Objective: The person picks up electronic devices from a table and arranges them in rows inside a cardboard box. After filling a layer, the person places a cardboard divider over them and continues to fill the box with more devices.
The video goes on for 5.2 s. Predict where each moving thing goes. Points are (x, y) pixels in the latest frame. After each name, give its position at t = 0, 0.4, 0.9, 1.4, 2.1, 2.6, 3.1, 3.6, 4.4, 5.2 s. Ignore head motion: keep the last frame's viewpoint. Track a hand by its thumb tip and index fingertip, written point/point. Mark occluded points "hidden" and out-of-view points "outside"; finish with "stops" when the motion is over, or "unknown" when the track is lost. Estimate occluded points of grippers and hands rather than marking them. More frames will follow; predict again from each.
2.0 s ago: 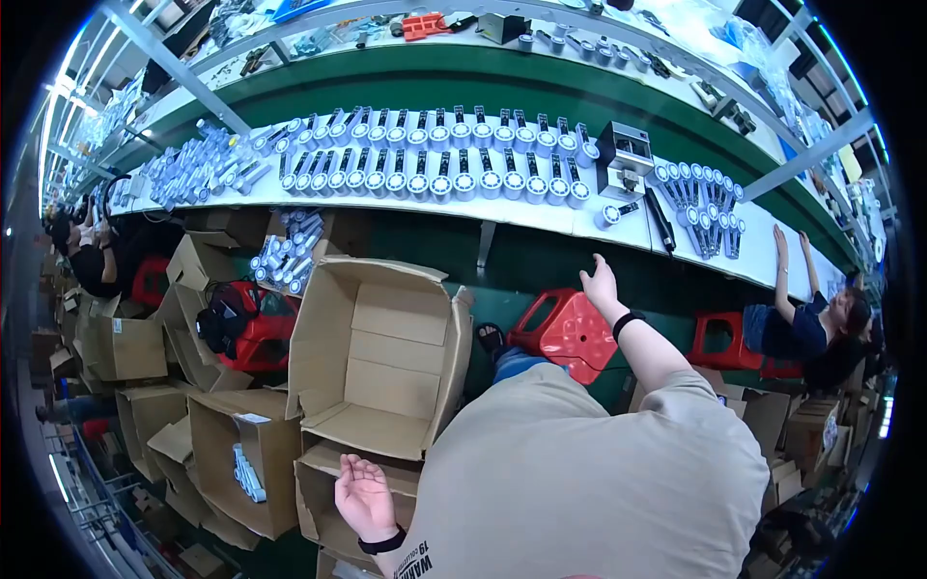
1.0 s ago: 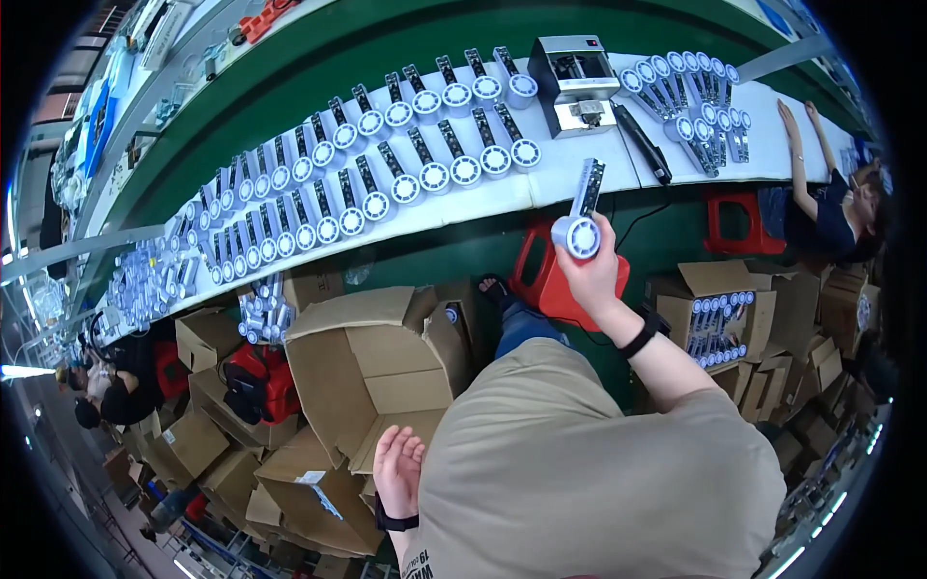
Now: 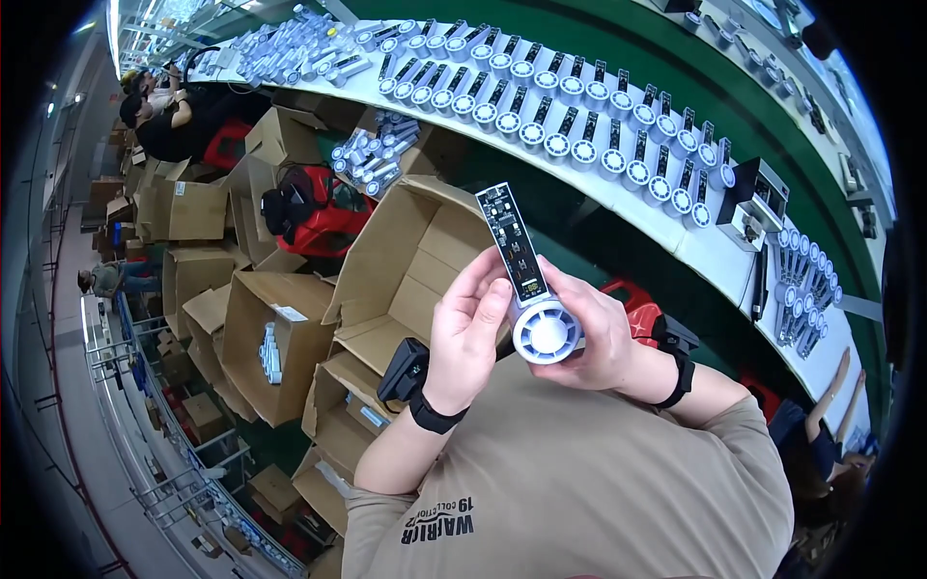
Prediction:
handheld fan with exposed circuit board: (532, 292) (516, 302) (459, 319) (421, 352) (413, 324) (407, 311) (397, 315) (405, 307) (401, 322) (401, 322)
pair of handheld fans with exposed circuit boards: (692, 198) (692, 198) (669, 186) (677, 187) (449, 284) (406, 294) (411, 296) stops
left hand: (498, 286)/(503, 248) (509, 295)/(513, 279) (449, 314)/(469, 314) (418, 350)/(429, 348) (413, 321)/(420, 319) (410, 310)/(414, 312) (421, 313)/(406, 310) (422, 312)/(416, 308) (457, 327)/(449, 312) (473, 373)/(473, 362)
right hand: (532, 350)/(559, 288) (520, 358)/(523, 296) (669, 220)/(686, 191) (682, 220)/(692, 194) (489, 311)/(467, 279) (437, 302)/(414, 296) (440, 298)/(422, 282) (447, 296)/(430, 278) (634, 197)/(648, 166) (657, 210)/(666, 172)

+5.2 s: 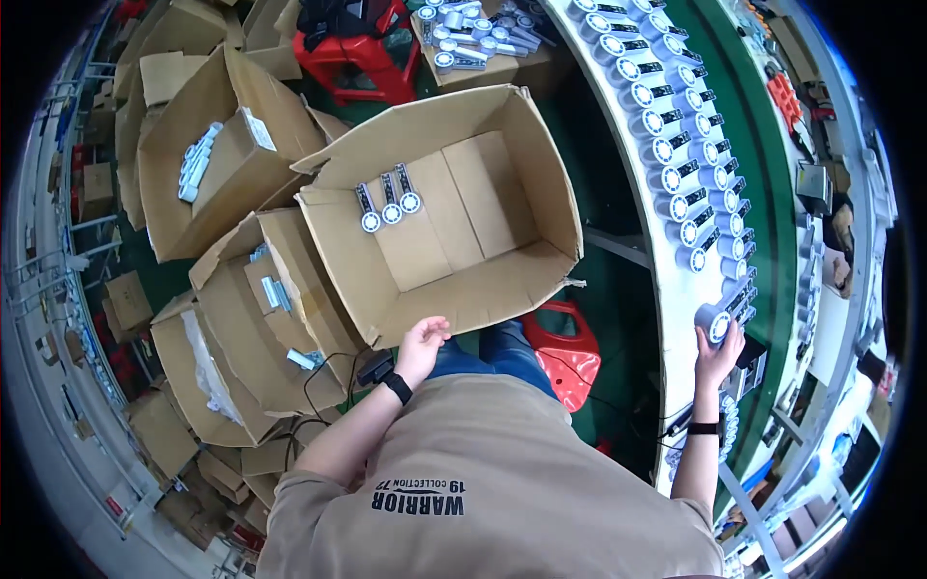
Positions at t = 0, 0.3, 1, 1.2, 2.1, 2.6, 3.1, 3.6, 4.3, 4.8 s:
pair of handheld fans with exposed circuit boards: (726, 314) (535, 234) (432, 183) stops
pair of handheld fans with exposed circuit boards: (700, 240) (700, 240) hidden hidden (710, 269) (697, 237) (705, 258) (494, 198) (491, 186) (497, 186)
left hand: (439, 334)/(444, 321) (418, 329)/(424, 319) (405, 358)/(411, 349) (411, 354)/(417, 345) (404, 321)/(412, 313) (395, 346)/(396, 335) (394, 350)/(400, 343) (381, 368)/(386, 360) (444, 322)/(450, 306) (491, 211)/(491, 189)
right hand: (699, 329)/(730, 315) (538, 284)/(543, 237) (441, 209)/(431, 188) (444, 208)/(433, 186) (682, 266)/(713, 263) (668, 239)/(692, 224) (675, 269)/(700, 251) (500, 241)/(489, 204) (493, 210)/(491, 190) (503, 202)/(504, 185)

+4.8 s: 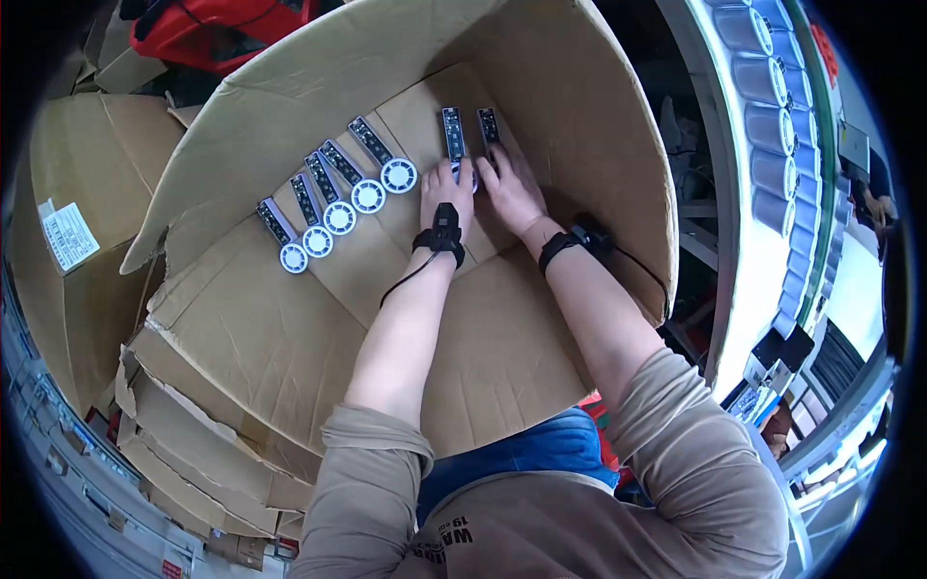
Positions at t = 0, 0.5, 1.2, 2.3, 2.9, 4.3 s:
pair of handheld fans with exposed circuit boards: (474, 153) (432, 134) stops
handheld fan with exposed circuit board: (771, 197) (771, 197) (771, 197) (801, 248) (496, 94) (475, 94)
left hand: (469, 191)/(464, 158) (440, 170)/(419, 140) (447, 257)/(418, 219) (417, 415)/(403, 387) (418, 476)/(418, 453) unknown
right hand: (487, 175)/(485, 149) (459, 159)/(452, 121) (497, 259)/(511, 177) (797, 247)/(800, 226) (481, 84)/(514, 101) (739, 120)/(772, 118)

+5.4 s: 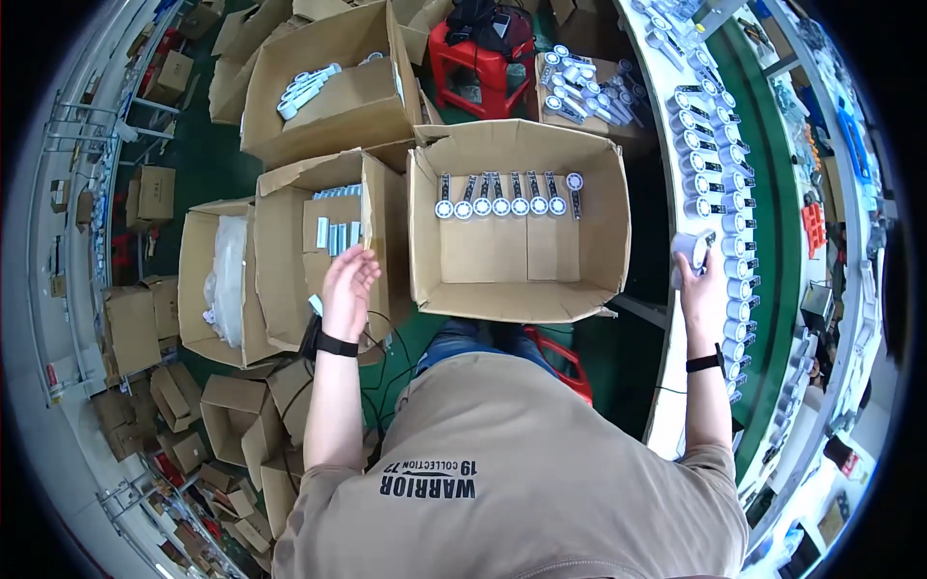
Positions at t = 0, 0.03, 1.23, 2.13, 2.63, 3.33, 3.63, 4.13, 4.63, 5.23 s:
pair of handheld fans with exposed circuit boards: (694, 252) (682, 251) hidden (464, 257) (457, 251) stops
pair of handheld fans with exposed circuit boards: hidden hidden hidden hidden hidden (731, 397) (728, 394) (717, 396) (713, 396) (699, 317)
left hand: (344, 261)/(349, 248) (353, 262)/(359, 250) (385, 337)/(394, 331) (406, 342)/(416, 336) (420, 342)/(432, 337) (508, 287)/(516, 284) (550, 286)/(555, 283) (554, 290)/(558, 286) (553, 293)/(558, 290) (512, 307)/(525, 303)
right hand: (684, 253)/(708, 247) (673, 252)/(695, 243) (480, 255)/(479, 260) (473, 270)/(484, 268) (474, 267)/(481, 268) (706, 393)/(722, 398) (713, 388)/(730, 394) (724, 384)/(721, 393) (721, 381)/(717, 391) (696, 322)/(705, 316)

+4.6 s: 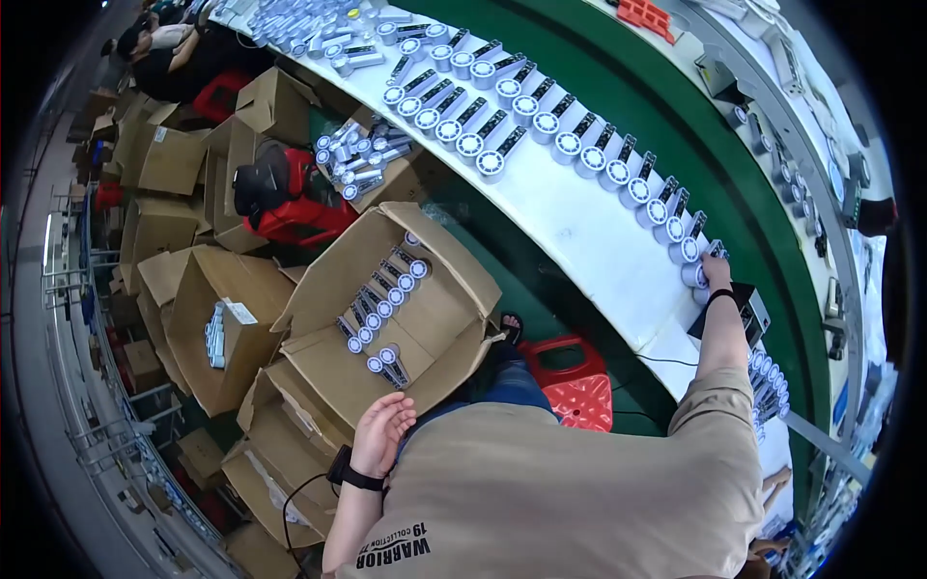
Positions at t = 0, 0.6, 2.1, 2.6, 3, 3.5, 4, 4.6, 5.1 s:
pair of handheld fans with exposed circuit boards: (707, 272) (558, 287) (415, 350) stops
pair of handheld fans with exposed circuit boards: (684, 233) (684, 233) hidden (690, 233) (682, 225) (684, 231) (701, 245) (437, 323) (471, 313)
left hand: (393, 406)/(400, 396) (384, 431)/(392, 420) (380, 456)/(384, 446) (375, 422)/(383, 410) (380, 429)/(387, 419) (379, 436)/(382, 427) (381, 431)/(386, 423) (319, 459)/(325, 449) (316, 468)/(321, 459)
right hand: (701, 252)/(708, 261) (557, 297)/(567, 277) (434, 350)/(429, 341) (670, 249)/(694, 228) (662, 243)/(683, 219) (662, 244)/(680, 223) (681, 254)/(703, 244) (422, 303)/(436, 312) (452, 328)/(468, 321)

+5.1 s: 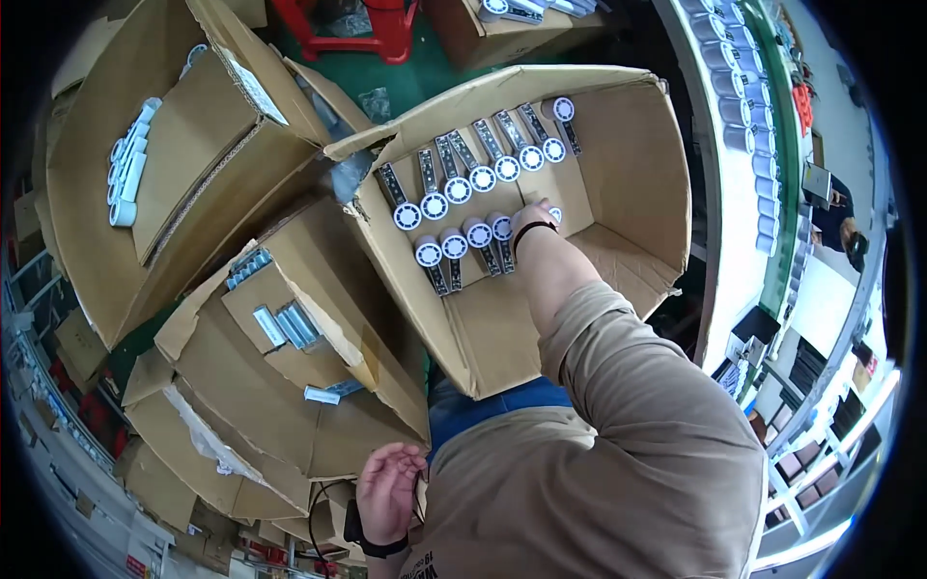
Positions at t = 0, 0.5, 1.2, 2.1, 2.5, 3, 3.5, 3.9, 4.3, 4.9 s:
pair of handheld fans with exposed circuit boards: (769, 230) (769, 230) (769, 230) (766, 225) (779, 250) (659, 234) (590, 197) (580, 200) (576, 205) (572, 206)
left hand: (391, 464)/(399, 445) (386, 452)/(394, 433) (530, 441)/(541, 418) (607, 411)/(603, 394) (574, 413)/(574, 396) (496, 452)/(508, 429) (439, 443)/(453, 425) (431, 433)/(443, 417) (439, 434)/(450, 416) (472, 433)/(482, 417)
right hand: (521, 228)/(539, 226) (517, 223)/(526, 220) (705, 232)/(707, 218) (752, 221)/(765, 215) (780, 241)/(786, 246) (693, 215)/(664, 209) (593, 181)/(593, 197) (588, 191)/(584, 204) (596, 203)/(600, 211) (588, 210)/(585, 210)

